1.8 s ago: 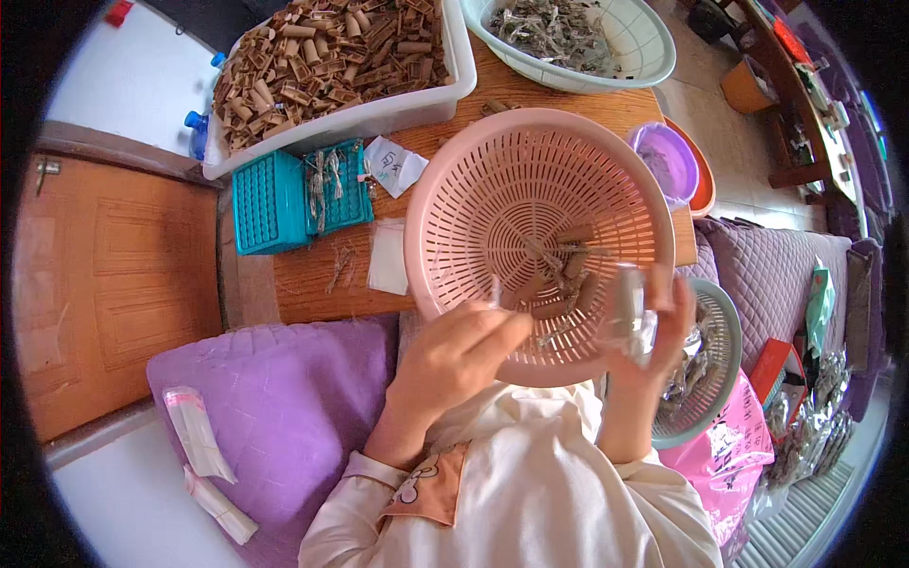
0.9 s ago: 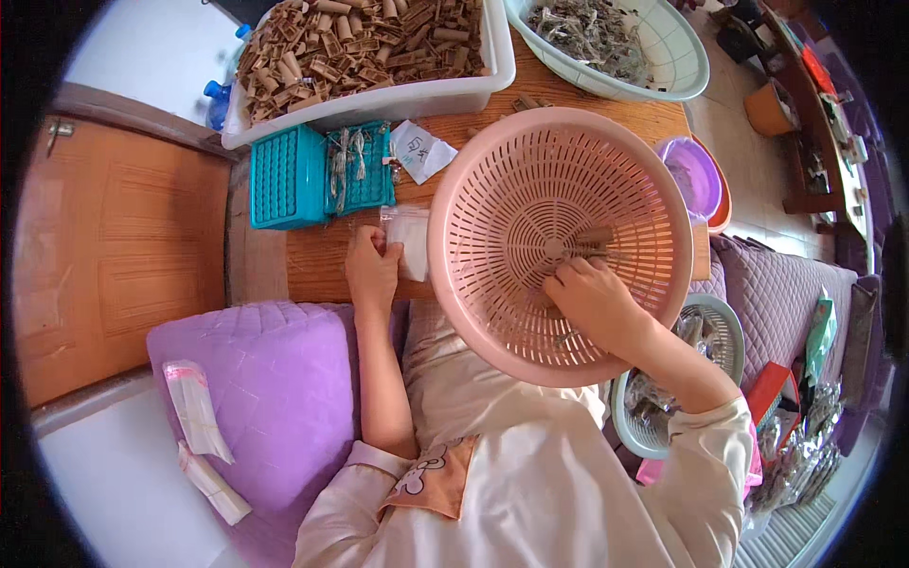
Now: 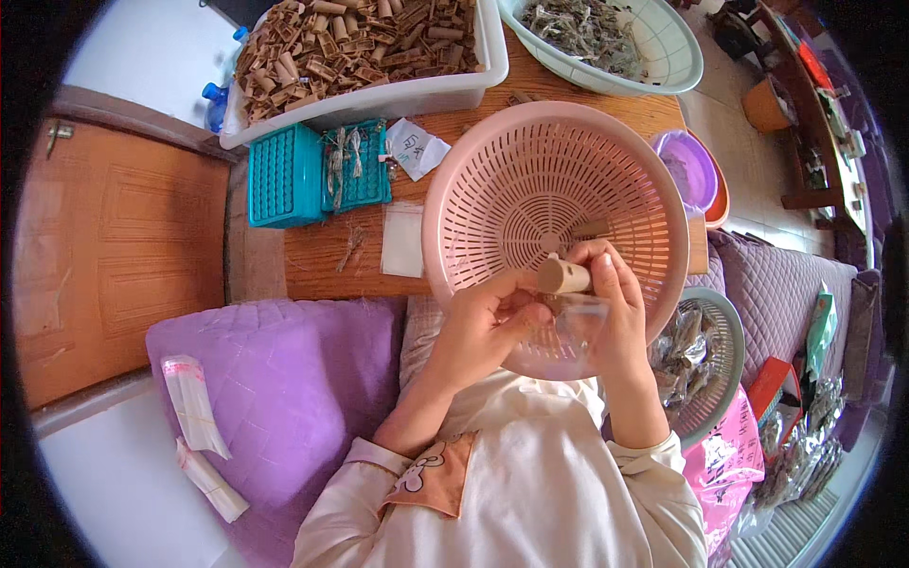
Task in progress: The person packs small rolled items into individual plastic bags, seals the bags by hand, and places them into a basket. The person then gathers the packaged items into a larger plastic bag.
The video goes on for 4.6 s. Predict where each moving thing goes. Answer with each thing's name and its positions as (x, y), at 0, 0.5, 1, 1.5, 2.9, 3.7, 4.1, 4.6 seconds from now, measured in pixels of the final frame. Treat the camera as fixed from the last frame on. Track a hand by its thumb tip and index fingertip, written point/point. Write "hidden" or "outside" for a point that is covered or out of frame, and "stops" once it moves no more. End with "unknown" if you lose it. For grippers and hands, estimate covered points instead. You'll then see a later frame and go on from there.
small clear plastic bag: (565, 327) (551, 324) (546, 305) (553, 301) (549, 306) (528, 326) (542, 334) (537, 337)
brown rolled tube with tassel: (564, 277) (551, 278) (560, 276) (596, 284) (542, 325) (525, 333) (540, 352) (535, 346)
left hand: (548, 312)/(547, 273) (530, 300)/(520, 287) (527, 301)/(512, 267) (523, 320)/(510, 271) (542, 315)/(518, 254) (492, 272)/(498, 260) (524, 315)/(528, 300) (387, 233)/(388, 226)
right hand: (601, 250)/(571, 260) (577, 281)/(556, 263) (584, 281)/(572, 255) (613, 305)/(629, 274) (564, 308)/(554, 270) (545, 335)/(535, 309) (545, 320)/(542, 296) (554, 333)/(546, 310)

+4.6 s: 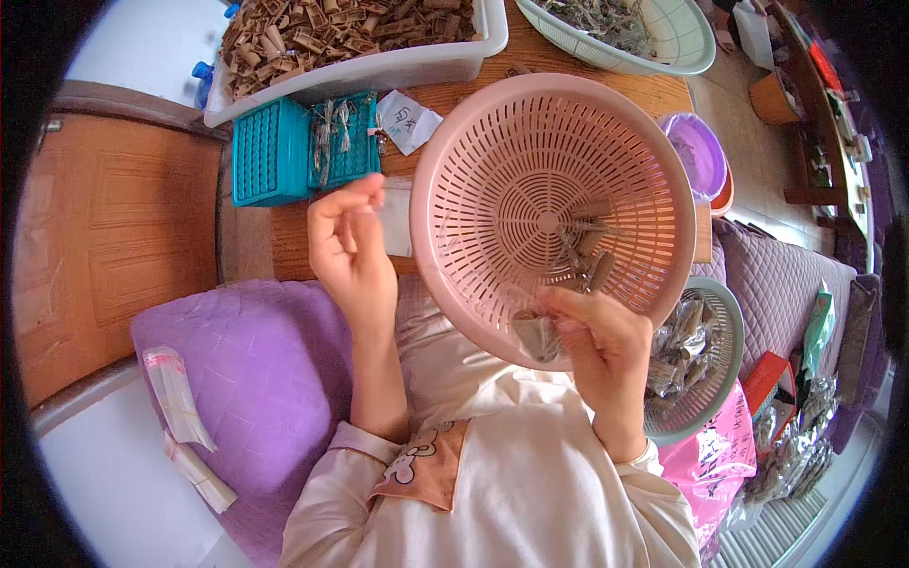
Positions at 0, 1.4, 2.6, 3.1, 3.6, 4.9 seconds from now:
small clear plastic bag: hidden (398, 211) (400, 210) (540, 282) (505, 267) (531, 284)
brown rolled tube with tassel: (589, 210) (589, 210) (624, 165) (610, 187) (555, 242) (555, 261)
left hand: (377, 209)/(378, 202) (373, 219)/(360, 219) (379, 219)/(369, 216) (521, 323)/(517, 278) (496, 270)/(474, 232) (527, 315)/(518, 262)
right hand: (554, 322)/(546, 297) (692, 389)/(687, 362) (625, 194)/(629, 180) (615, 214)/(622, 177) (573, 255)/(562, 219) (586, 273)/(573, 237)

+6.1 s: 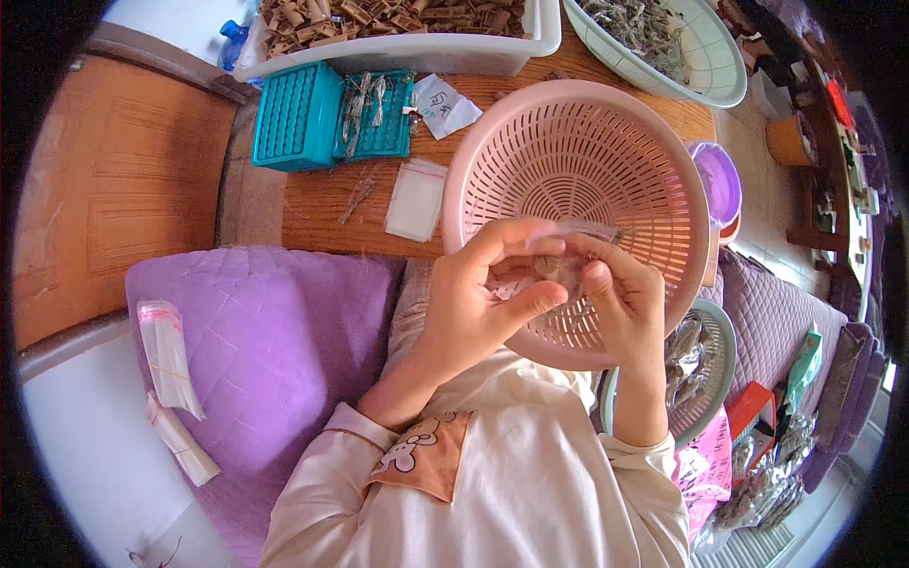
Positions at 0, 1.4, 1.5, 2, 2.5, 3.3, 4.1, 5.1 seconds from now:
small clear plastic bag: (562, 263) (578, 313) (589, 319) (690, 348) hidden hidden hidden hidden
brown rolled tube with tassel: (560, 273) (569, 317) (580, 318) (687, 352) hidden hidden hidden hidden
small clear plastic bag: hidden hidden hidden hidden (419, 195) (399, 192) (404, 183) (434, 221)
brown rolled tube with tassel: (615, 277) (615, 277) (615, 277) (615, 277) (615, 277) hidden (644, 230) (671, 218)
left hand: (562, 292)/(541, 222) (560, 264)/(548, 266) (564, 265)/(556, 265) (447, 204)/(433, 196) (406, 203)/(386, 196) (391, 198)/(379, 197) (380, 168)/(402, 164) (429, 212)/(433, 205)
right hand: (582, 265)/(569, 240) (631, 285)/(597, 265) (641, 278)/(612, 280) (700, 340)/(716, 364) (690, 360)/(701, 361) (587, 286)/(579, 271) (653, 250)/(651, 232) (681, 240)/(668, 213)

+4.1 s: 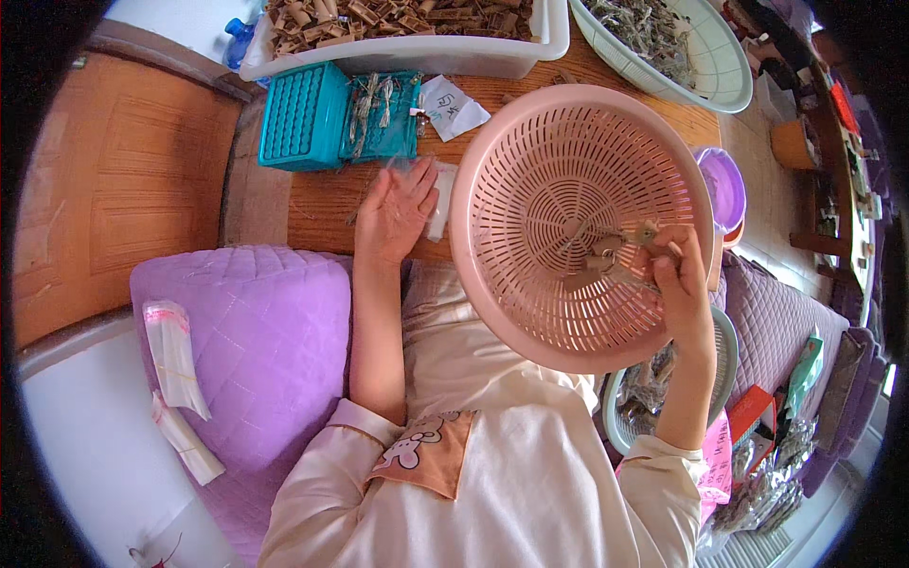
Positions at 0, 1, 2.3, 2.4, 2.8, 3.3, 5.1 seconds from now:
small clear plastic bag: (409, 185) (440, 225) (603, 299) (599, 303) (597, 304) (602, 316) (584, 309)
brown rolled tube with tassel: (649, 234) (675, 222) (649, 252) (647, 242) (615, 235) (631, 224) (569, 259)
left hand: (385, 170)/(407, 166) (436, 216)/(439, 208) (582, 299)/(593, 274) (579, 299)/(594, 274) (583, 299)/(580, 284) (587, 301)/(582, 290) (572, 305)/(582, 287)
right hand: (657, 254)/(656, 237) (685, 244)/(673, 217) (679, 266)/(646, 221) (678, 262)/(646, 219) (647, 257)/(617, 220) (656, 249)/(643, 207) (598, 296)/(594, 256)

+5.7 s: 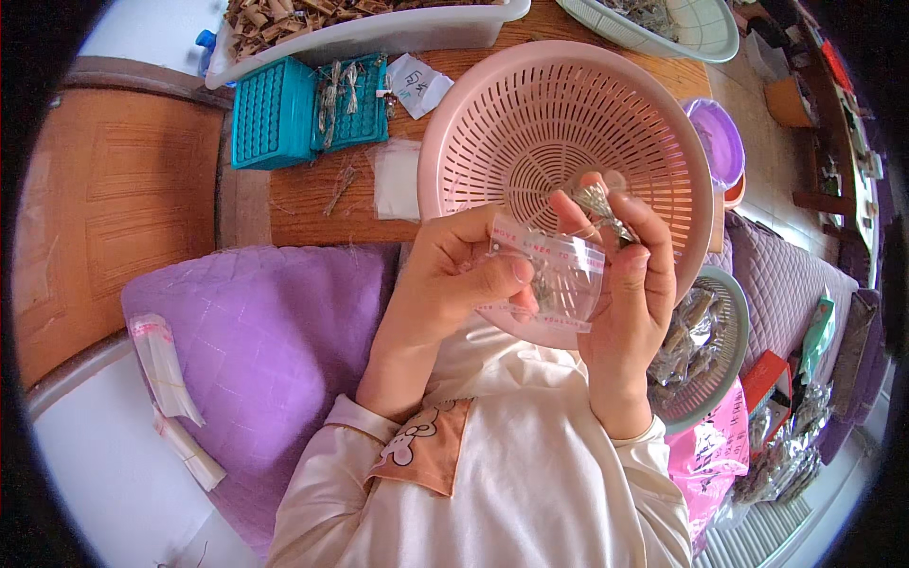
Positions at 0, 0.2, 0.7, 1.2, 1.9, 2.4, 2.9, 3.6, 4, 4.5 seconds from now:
small clear plastic bag: (543, 278) (542, 288) (526, 287) (511, 300) (515, 289) (519, 260) (558, 280) (554, 270) (534, 244) (551, 293)
brown rolled tube with tassel: (579, 210) (582, 213) (569, 190) (585, 197) (551, 238) (540, 239) (551, 231) (569, 230) (544, 226) (535, 267)
left hand: (524, 270)/(532, 262) (519, 277)/(527, 275) (502, 277)/(508, 270) (499, 296)/(500, 272) (493, 285)/(491, 278) (496, 260)/(507, 252) (539, 266)/(533, 252) (515, 270)/(582, 196) (485, 235)/(535, 195) (523, 296)/(536, 242)
right hand: (636, 251)/(604, 200) (646, 251)/(617, 200) (640, 261)/(615, 210) (626, 300)/(642, 227) (599, 255)/(590, 237) (568, 256)/(564, 237) (575, 242)/(576, 221) (718, 241)/(693, 215) (694, 219)/(667, 197) (586, 242)/(576, 220)

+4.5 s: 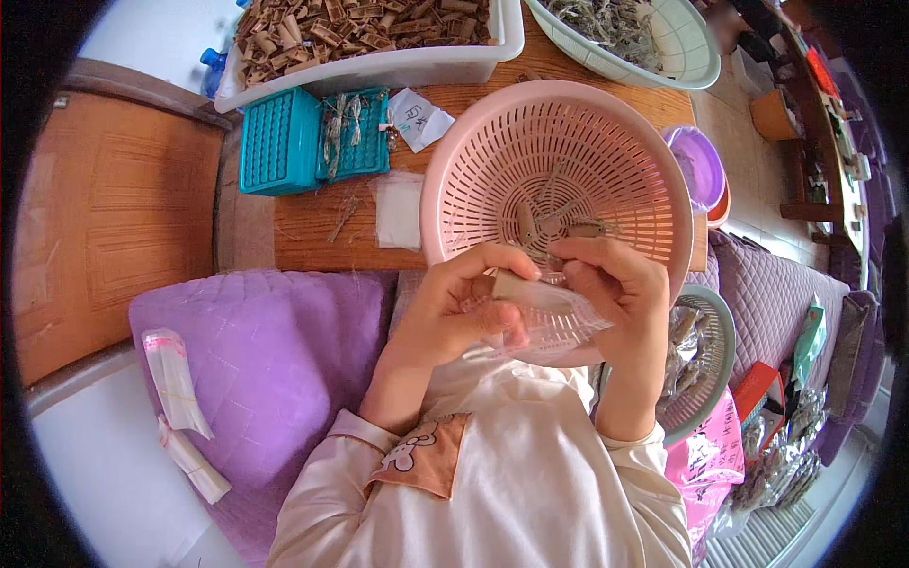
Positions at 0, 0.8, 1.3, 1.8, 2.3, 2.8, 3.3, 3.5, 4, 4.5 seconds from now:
small clear plastic bag: (543, 315) (548, 270) (543, 270) (527, 277) (522, 255) (521, 230) (559, 215) (560, 195) (555, 256) (553, 311)
brown rolled tube with tassel: (528, 293) (598, 283) (569, 265) (546, 276) (529, 261) (525, 253) (562, 235) (560, 217) (565, 272) hidden
left hand: (518, 319)/(529, 270) (525, 290)/(500, 230) (539, 305)/(523, 243) (549, 300)/(539, 236) (540, 275)/(518, 207) (526, 254)/(508, 200) (556, 277)/(515, 220) (568, 274)/(567, 241) (502, 225)/(513, 219) (547, 266)/(553, 247)
right hand: (573, 270)/(564, 250) (652, 274)/(646, 267) (603, 245)/(592, 232) (569, 249)/(563, 233) (535, 259)/(534, 225) (547, 246)/(537, 210) (589, 200)/(561, 199) (591, 201)/(564, 193) (584, 236)/(571, 219) (574, 287)/(565, 265)

